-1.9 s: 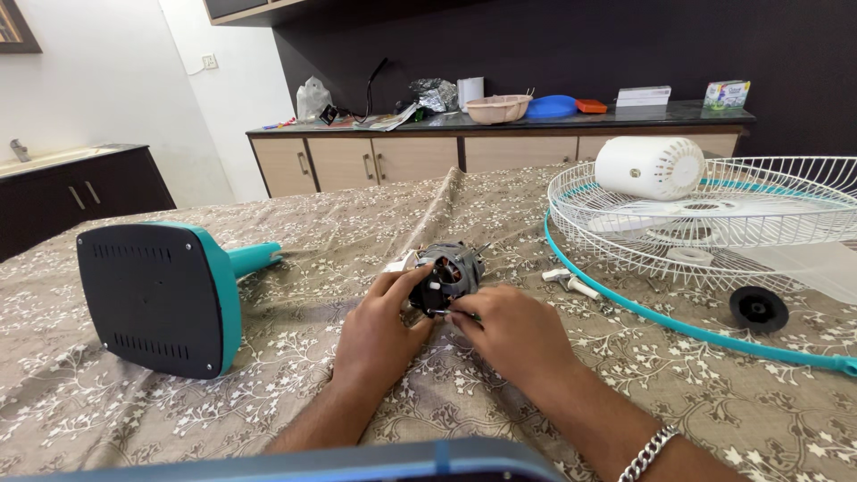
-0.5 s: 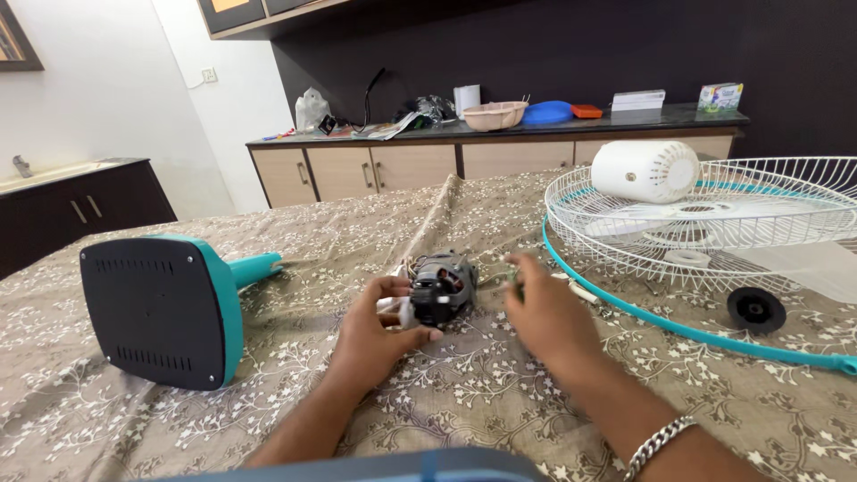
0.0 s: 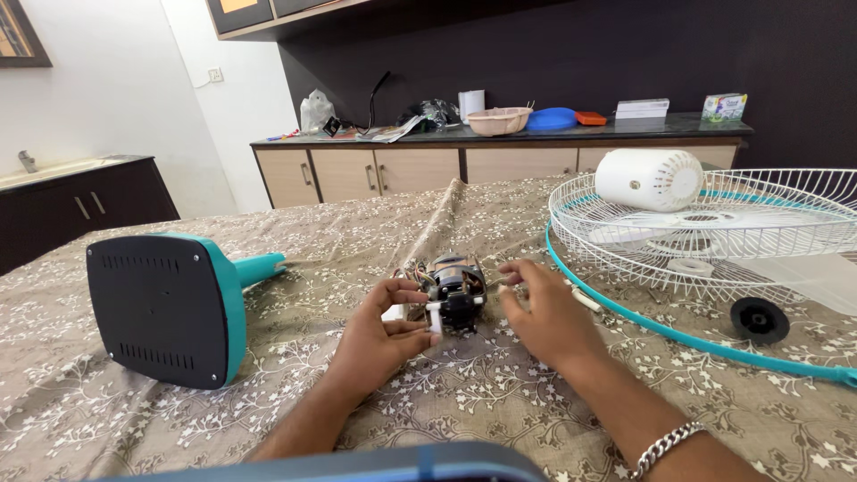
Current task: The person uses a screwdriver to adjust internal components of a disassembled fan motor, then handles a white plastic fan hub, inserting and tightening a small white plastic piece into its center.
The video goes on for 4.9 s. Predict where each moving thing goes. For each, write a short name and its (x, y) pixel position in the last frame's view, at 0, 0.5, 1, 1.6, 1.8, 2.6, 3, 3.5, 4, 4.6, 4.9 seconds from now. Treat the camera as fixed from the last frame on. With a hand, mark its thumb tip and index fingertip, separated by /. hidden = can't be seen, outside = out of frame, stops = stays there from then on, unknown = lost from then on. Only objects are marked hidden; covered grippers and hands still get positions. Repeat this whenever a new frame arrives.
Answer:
metal fan motor: (453, 292) (460, 283) (463, 280) (469, 284) (468, 286) (448, 293) (449, 293) (439, 292) (448, 283) (445, 291) (444, 288)
left hand: (432, 340)/(415, 290) (417, 318)/(407, 289) (392, 306)/(377, 274) (390, 289)/(375, 267) (388, 277)/(390, 285) (429, 269)/(368, 280) (429, 267)/(363, 276) (413, 269)/(370, 263) (472, 312)/(422, 257) (420, 319)/(451, 264) (444, 328)/(406, 254)
right hand: (504, 295)/(505, 276) (459, 321)/(464, 281) (473, 313)/(481, 273) (466, 322)/(486, 287) (460, 332)/(480, 290) (449, 343)/(439, 293) (484, 280)/(492, 264) (464, 305)/(483, 282) (479, 312)/(480, 287) (490, 299)/(516, 256) (477, 305)/(500, 299)

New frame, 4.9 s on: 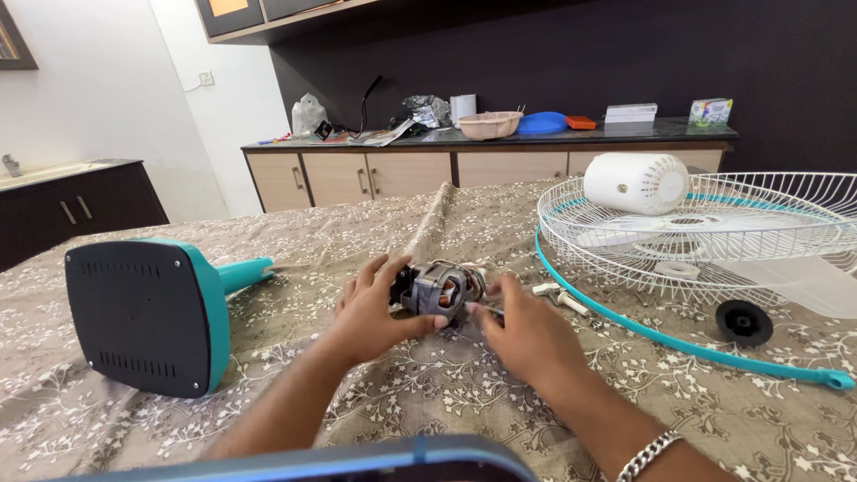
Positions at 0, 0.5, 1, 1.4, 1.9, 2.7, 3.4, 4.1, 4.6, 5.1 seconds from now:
metal fan motor: (439, 292) (438, 298) (440, 300) (441, 295) (433, 278) (444, 288) (454, 272) (461, 279) (487, 274) (443, 301)
left hand: (439, 331)/(401, 257) (437, 368)/(410, 275) (441, 355)/(457, 304) (432, 325)/(435, 303) (425, 286)/(420, 273) (424, 258)/(401, 246) (454, 266)/(423, 266) (431, 259)/(472, 285) (409, 295)/(376, 264) (399, 335)/(393, 265)
right hand: (472, 309)/(495, 303) (485, 273)/(485, 285) (490, 285)/(513, 290) (462, 313)/(463, 284) (443, 317)/(470, 281) (467, 300)/(460, 284) (465, 283)/(495, 254) (444, 317)/(480, 258) (464, 292)/(506, 257) (432, 337)/(464, 271)

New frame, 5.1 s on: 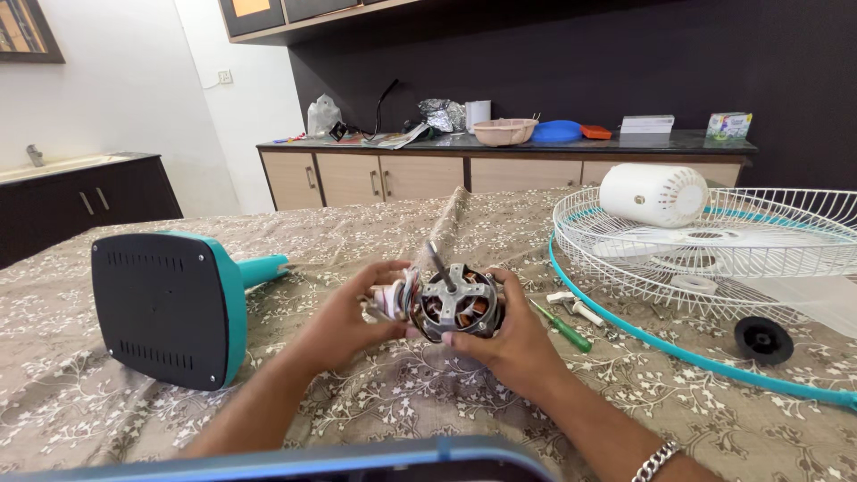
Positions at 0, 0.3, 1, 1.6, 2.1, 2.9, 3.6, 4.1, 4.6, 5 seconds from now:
metal fan motor: (458, 304) (446, 314) (448, 292) (457, 295) (452, 293) (444, 292) hidden hidden hidden hidden
round white slotted motor cover: (628, 244) (628, 244) (628, 244) (628, 244) (629, 244) (569, 147) (444, 295) (445, 295) (451, 292) (452, 292)
left hand: (413, 337)/(409, 266) (428, 367)/(418, 275) (435, 334)/(413, 270) (444, 337)/(424, 271) (446, 336)/(417, 274) (438, 335)/(414, 272) (416, 321)/(410, 288) (403, 311)/(389, 256) (440, 340)/(426, 265) (440, 316)/(423, 272)
right hand: (446, 340)/(480, 275) (438, 364)/(467, 284) (458, 330)/(482, 272) (534, 221)/(541, 196) (660, 256)/(629, 233) (585, 168)/(586, 154) (472, 316)/(469, 296) (452, 306)/(465, 249) (455, 309)/(451, 287) (448, 310)/(445, 291)

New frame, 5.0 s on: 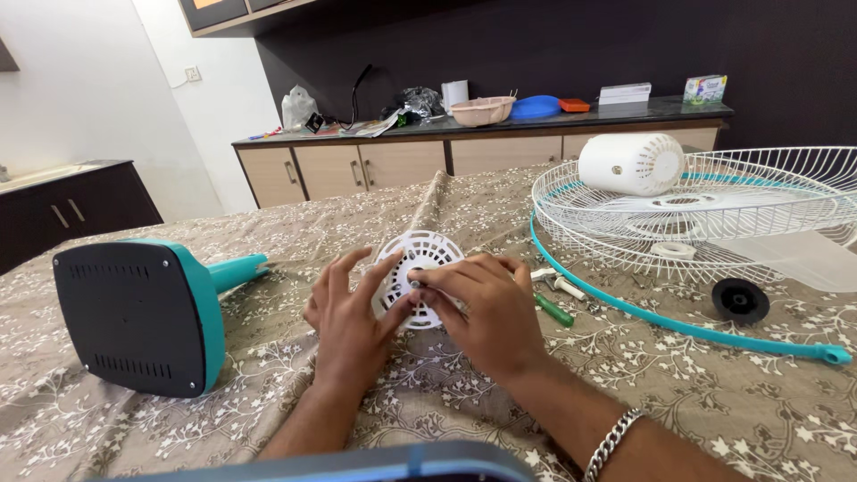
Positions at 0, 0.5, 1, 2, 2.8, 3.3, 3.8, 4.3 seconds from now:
left hand: (417, 302)/(396, 259) (424, 307)/(407, 273) (422, 302)/(416, 265) (420, 295)/(409, 281) (423, 292)/(412, 276) stops
right hand: (420, 296)/(417, 277) (419, 295)/(407, 281) (419, 294)/(413, 285) (443, 328)/(461, 233) (422, 342)/(435, 244) (424, 338)/(432, 249) (422, 340)/(427, 253) (422, 342)/(424, 257)

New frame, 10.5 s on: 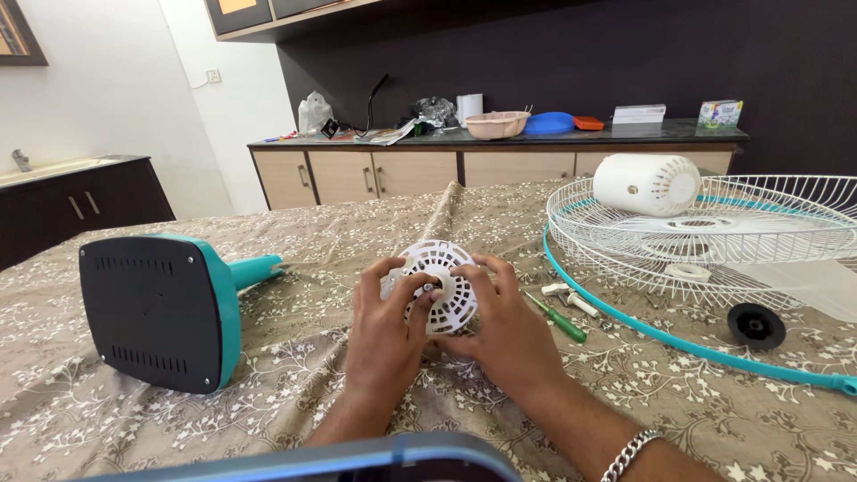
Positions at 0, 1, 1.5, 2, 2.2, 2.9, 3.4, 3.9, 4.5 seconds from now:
small metal screw: hidden hidden hidden (590, 324) (588, 326) (547, 293) (513, 265) (460, 277) (457, 277)
right hand: (435, 342)/(460, 267) (576, 275)/(576, 271) (582, 296)/(585, 297) (588, 324)/(608, 315) (594, 327)/(603, 317) (582, 280)/(580, 276) (515, 268)/(514, 269) (473, 282)/(460, 274) (469, 283)/(457, 281)

